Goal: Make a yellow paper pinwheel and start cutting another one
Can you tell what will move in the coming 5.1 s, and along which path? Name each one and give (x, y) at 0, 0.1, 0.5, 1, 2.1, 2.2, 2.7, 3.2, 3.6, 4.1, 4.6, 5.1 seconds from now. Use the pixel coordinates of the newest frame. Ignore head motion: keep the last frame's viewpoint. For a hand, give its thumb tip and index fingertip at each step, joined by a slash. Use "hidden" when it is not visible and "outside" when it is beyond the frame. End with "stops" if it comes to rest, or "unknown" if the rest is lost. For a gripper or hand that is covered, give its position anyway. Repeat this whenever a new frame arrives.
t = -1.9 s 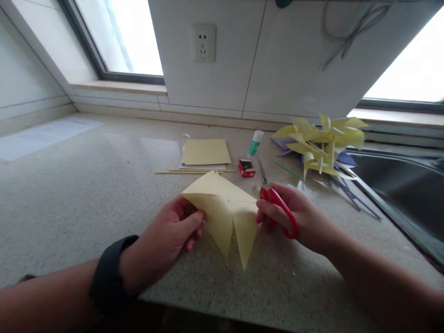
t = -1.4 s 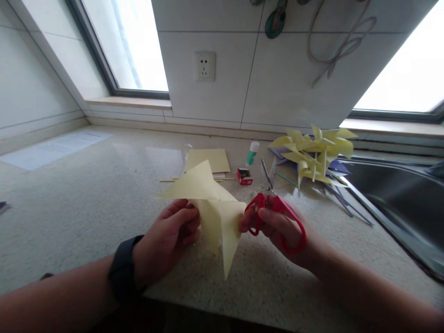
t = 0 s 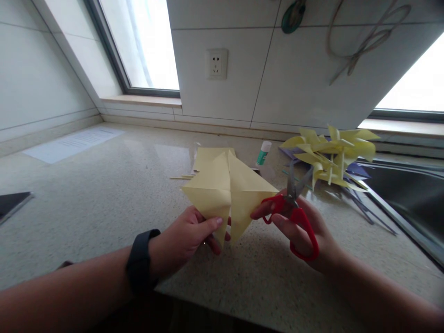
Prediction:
yellow paper square with diagonal cuts: (229, 191) (229, 193) (232, 194) (233, 198) (230, 200) stops
red-handled scissors: (291, 204) (291, 205) (294, 201) (293, 203) (289, 201) (291, 198) (307, 186) (304, 186) (303, 186) (311, 183) (289, 199) (307, 189)
left hand: (228, 221)/(232, 222) (228, 222)/(233, 221) (227, 220)/(231, 217) (227, 221)/(232, 211) (220, 211)/(225, 195) stops
right hand: (271, 214)/(266, 212) (271, 215)/(268, 212) (275, 211)/(270, 209) (274, 215)/(270, 215) (274, 210)/(274, 217) (275, 206)/(276, 215) (291, 189)/(289, 207) (287, 188)/(289, 208) (287, 187)/(292, 208) (295, 183)/(295, 203) (279, 208)/(278, 219) (293, 192)/(292, 210)

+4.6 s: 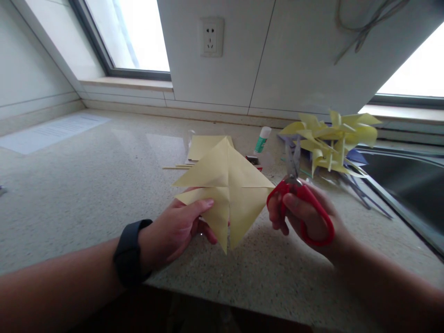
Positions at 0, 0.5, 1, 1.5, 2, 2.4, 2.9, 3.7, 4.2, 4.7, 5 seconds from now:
yellow paper square with diagonal cuts: (228, 190) (227, 189) (222, 190) (218, 187) (221, 189) stops
red-handled scissors: (293, 186) (313, 175) (261, 206) (254, 206) (257, 202) (256, 201) (255, 202) (259, 203) stops
left hand: (218, 199)/(220, 180) (216, 199)/(220, 182) (222, 201)/(224, 185) (228, 204)/(229, 186) (237, 213)/(238, 212) (238, 219)/(236, 227) (236, 223)/(235, 235) (236, 213)/(232, 244) (234, 210)/(226, 241) (241, 223)/(233, 241) (239, 224)/(236, 236)
right hand: (282, 195)/(281, 207) (298, 178)/(295, 197) (240, 233)/(249, 216) (237, 244)/(247, 214) (234, 232)/(250, 215) (233, 230)/(251, 215) (231, 227)/(252, 215) (234, 229)/(253, 215) (236, 229)/(250, 212) stops

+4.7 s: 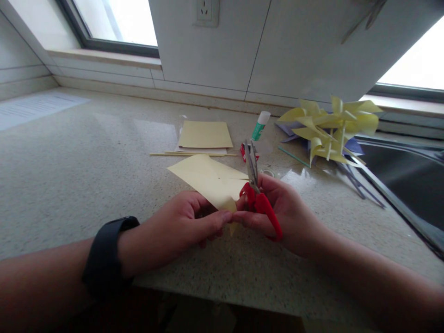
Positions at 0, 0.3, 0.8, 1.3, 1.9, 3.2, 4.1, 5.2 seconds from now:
yellow paper square with diagonal cuts: (214, 179) (215, 180) (215, 180) (215, 180) (210, 176) (210, 177) (207, 171) (207, 171)
red-handled scissors: (256, 190) (257, 191) (257, 192) (258, 192) (272, 226) (268, 227) (256, 228) (251, 226)
left hand: (235, 215)/(226, 234) (234, 216)/(230, 228) (234, 221)/(235, 223) (234, 217)/(231, 224) (220, 194)/(209, 214) (220, 196)/(211, 212) (214, 182)/(206, 203) (215, 181)/(208, 200)
right hand: (229, 223)/(249, 204) (232, 221)/(246, 204) (235, 225)/(246, 206) (236, 223)/(250, 207) (255, 247)/(284, 241) (255, 255)/(276, 244) (237, 242)/(265, 245) (232, 233)/(259, 243)

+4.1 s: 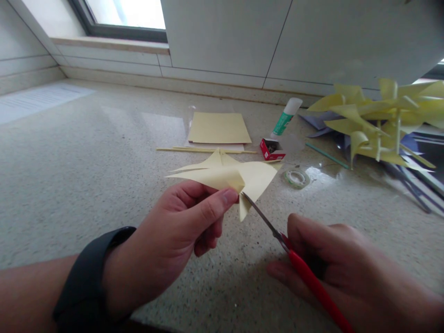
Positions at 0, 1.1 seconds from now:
right hand: (266, 270)/(304, 276) (259, 258)/(296, 274)

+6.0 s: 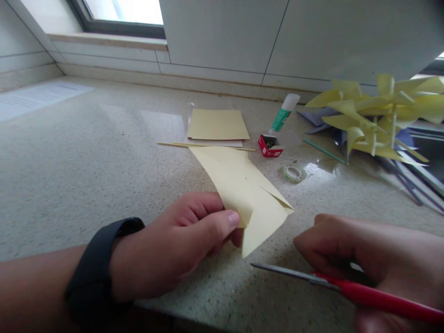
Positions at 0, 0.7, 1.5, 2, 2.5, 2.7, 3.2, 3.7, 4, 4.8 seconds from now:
yellow paper square with diagonal cuts: (243, 188) (242, 183) (241, 183) (246, 187) (235, 204) (226, 209) (224, 204) stops
red-handled scissors: (336, 286) (341, 262) (355, 252) (393, 238) (403, 258) (396, 253) (395, 241) (424, 252) hidden hidden
small red box of pins: (270, 145) (270, 145) (270, 145) (270, 145) (270, 145) (270, 145) (270, 145) (270, 145) (270, 145) (257, 148)
left hand: (245, 216)/(238, 248) (248, 220)/(242, 234) (250, 237)/(253, 227) (248, 241)/(246, 244) (208, 264)/(204, 266) (182, 256)/(164, 264) (211, 267)/(209, 253) (252, 329)/(255, 277) (247, 323)/(260, 271) (244, 324)/(259, 271)
right hand: outside/(355, 294) outside/(345, 269) (364, 310)/(359, 259) (393, 262)/(380, 247) (420, 278)/(394, 263) (422, 271)/(420, 288) (428, 255)/(423, 262) (307, 130)/(296, 129) (272, 140)/(274, 132) (271, 149)/(268, 146)

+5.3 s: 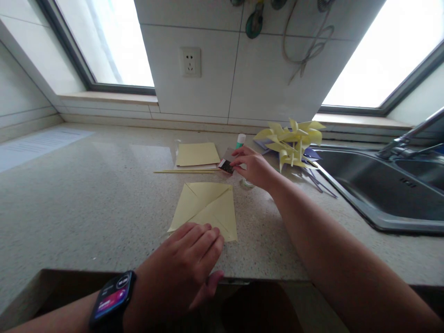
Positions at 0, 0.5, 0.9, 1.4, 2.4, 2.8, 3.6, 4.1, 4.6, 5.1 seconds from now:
yellow paper square with diagonal cuts: (205, 207) (205, 207) (205, 207) (205, 207) (205, 207) (202, 207) (208, 223) (209, 227) (211, 212) (212, 203)
small metal pin: hidden hidden hidden hidden hidden (228, 161) (231, 160) (230, 162) (225, 163) (206, 179)
left hand: (217, 270)/(226, 242) (217, 272)/(225, 242) (217, 270)/(226, 242) (219, 269)/(226, 242) (218, 247)/(218, 233) (217, 247)/(217, 239) (227, 297)/(220, 257) (214, 264)/(214, 260) (204, 203)/(202, 201) (199, 189)/(199, 195)
right hand: (234, 167)/(229, 168) (237, 166)/(228, 168) (232, 166)/(227, 167) (230, 167)/(228, 169) (228, 158)/(228, 161) (230, 153)/(230, 157) (230, 158)/(232, 162) (230, 159)/(234, 162) (225, 162)/(229, 161) (207, 176)/(212, 175)

